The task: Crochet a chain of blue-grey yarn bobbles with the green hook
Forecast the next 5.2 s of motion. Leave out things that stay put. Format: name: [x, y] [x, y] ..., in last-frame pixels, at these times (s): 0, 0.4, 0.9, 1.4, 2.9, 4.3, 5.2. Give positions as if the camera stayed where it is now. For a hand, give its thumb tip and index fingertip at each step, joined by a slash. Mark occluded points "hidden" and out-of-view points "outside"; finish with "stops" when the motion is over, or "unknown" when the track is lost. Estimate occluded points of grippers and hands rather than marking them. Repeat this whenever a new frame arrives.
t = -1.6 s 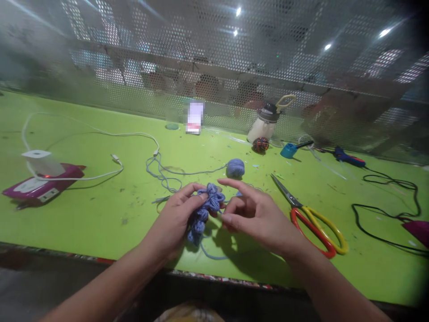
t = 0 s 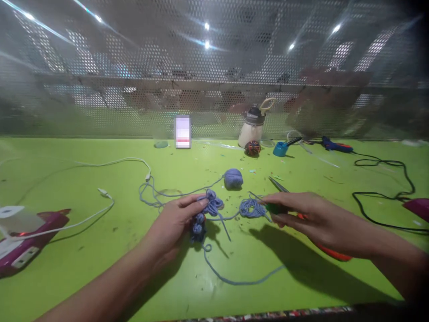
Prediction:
blue-grey crocheted bobble chain: [205, 213] [202, 217] [207, 221] [206, 222] [208, 220] [216, 242] [212, 242]
green crochet hook: [274, 207] [245, 220] [244, 225] [239, 225] [238, 222] [250, 226] [252, 215]
left hand: [212, 202]/[212, 199] [209, 202]/[211, 202] [214, 211]/[214, 207] [215, 210]/[214, 207] [212, 207]/[215, 206] [226, 230]/[226, 232] [223, 220]/[219, 228]
right hand: [274, 219]/[257, 210] [238, 220]/[226, 219] [235, 224]/[225, 228] [236, 226]/[222, 223] [244, 225]/[230, 219] [229, 223]/[225, 231] [245, 212]/[231, 216]

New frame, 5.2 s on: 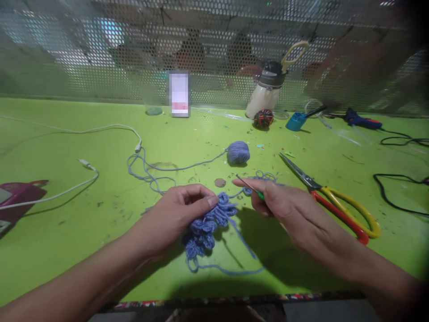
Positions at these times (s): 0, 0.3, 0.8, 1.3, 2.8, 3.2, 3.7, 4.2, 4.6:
blue-grey crocheted bobble chain: [210, 224] [211, 221] [213, 222] [212, 225] [217, 234] [219, 240] stops
green crochet hook: [260, 195] [247, 214] [243, 215] [240, 215] [242, 221] [244, 226] [248, 229] [254, 228] [253, 228]
left hand: [225, 200]/[220, 209] [222, 197]/[219, 204] [224, 200]/[219, 207] [224, 201]/[217, 209] [231, 213]/[223, 224] [229, 219]/[226, 233] stops
right hand: [257, 194]/[236, 197] [254, 218]/[242, 218] [249, 217]/[241, 220] [259, 214]/[242, 219] [258, 217]/[250, 232] [265, 227]/[252, 239] [259, 227]/[254, 246] [250, 232]/[246, 242] [251, 232]/[245, 246]

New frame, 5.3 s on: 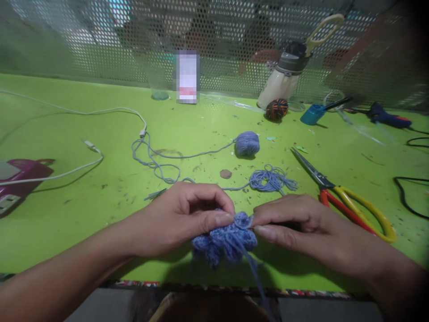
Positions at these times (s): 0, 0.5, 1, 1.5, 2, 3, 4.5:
blue-grey crocheted bobble chain: [225, 240] [224, 235] [224, 231] [217, 230] [217, 232] [217, 235] [219, 240]
green crochet hook: [260, 225] [257, 220] [255, 213] [260, 214] [256, 215] [254, 220] [261, 226]
left hand: [236, 218]/[232, 226] [235, 213]/[232, 222] [236, 223]/[230, 216] [232, 216]/[227, 215] [233, 217]/[227, 216] [232, 220]/[230, 221] [233, 230]/[233, 233]
right hand: [253, 232]/[262, 254] [273, 221]/[253, 224] [273, 217]/[252, 217] [275, 221]/[255, 213] [272, 223]/[259, 223] [276, 231]/[257, 229] [250, 230]/[246, 239]

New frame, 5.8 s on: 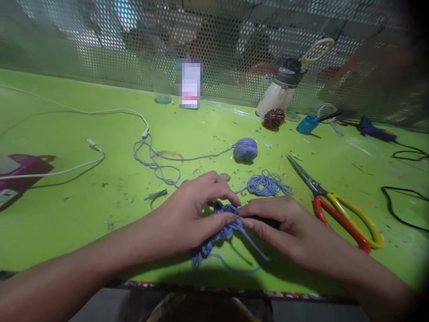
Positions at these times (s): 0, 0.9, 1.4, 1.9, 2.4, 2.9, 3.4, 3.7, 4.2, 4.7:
blue-grey crocheted bobble chain: [217, 231] [222, 215] [218, 214] [210, 224] [209, 238] [207, 243] [206, 248] [205, 250] [211, 245] [214, 232]
green crochet hook: [261, 220] [261, 210] [259, 210] [264, 218] [262, 226] [257, 232] [259, 234] [258, 236] [274, 220] [264, 227]
left hand: [234, 213]/[241, 209] [231, 201]/[222, 199] [229, 200]/[222, 200] [229, 202]/[223, 205] [230, 221]/[225, 221] [228, 227]/[226, 228] [230, 236]/[231, 237] [231, 238]/[231, 238] [231, 232]/[230, 230] [233, 216]/[229, 213]
right hand: [243, 221]/[239, 235] [242, 216]/[239, 228] [242, 216]/[237, 227] [249, 216]/[235, 221] [258, 231]/[241, 233] [252, 240]/[242, 245] [271, 239]/[251, 245] [273, 242]/[252, 239] [278, 230]/[260, 230] [261, 229]/[253, 235]

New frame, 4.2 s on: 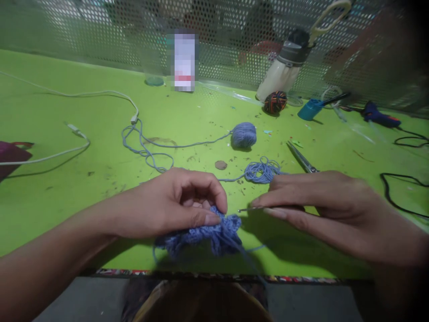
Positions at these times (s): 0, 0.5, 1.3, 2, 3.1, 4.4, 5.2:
blue-grey crocheted bobble chain: [203, 234] [207, 221] [213, 210] [214, 213] [221, 212] stops
green crochet hook: [271, 207] [261, 214] [272, 204] [272, 207] [287, 200] [266, 197] [265, 192]
left hand: [225, 220]/[225, 218] [227, 204]/[224, 201] [223, 195]/[233, 192] [220, 195]/[236, 198] [221, 196]/[235, 191] [226, 202]/[237, 193] [224, 198]/[236, 187]
right hand: [275, 217]/[257, 218] [258, 217]/[249, 223] [263, 208]/[254, 214] [258, 209]/[250, 217] [261, 201]/[256, 209] [246, 203]/[241, 209] [246, 196]/[243, 205]

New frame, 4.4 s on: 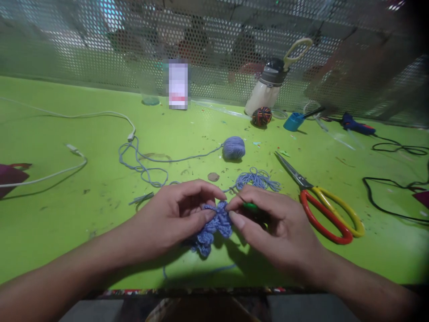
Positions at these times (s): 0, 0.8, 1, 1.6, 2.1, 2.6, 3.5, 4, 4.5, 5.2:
green crochet hook: [251, 207] [250, 202] [248, 204] [247, 202] [249, 197] [252, 204] [248, 193] [248, 213] [249, 194] [241, 200]
left hand: [216, 214]/[225, 204] [214, 210]/[225, 198] [214, 211]/[229, 200] [217, 210]/[226, 199] [214, 209]/[227, 196] [214, 210]/[223, 194] [216, 216]/[226, 204] [214, 211]/[224, 202] [216, 208]/[223, 193] [214, 201]/[209, 193]
right hand: [234, 214]/[229, 220] [234, 207]/[231, 216] [229, 208]/[231, 220] [228, 205]/[232, 215] [230, 198]/[234, 208] [235, 208]/[230, 208] [227, 202]/[241, 214] [235, 220]/[241, 224] [228, 199]/[233, 203] [222, 205]/[230, 212]

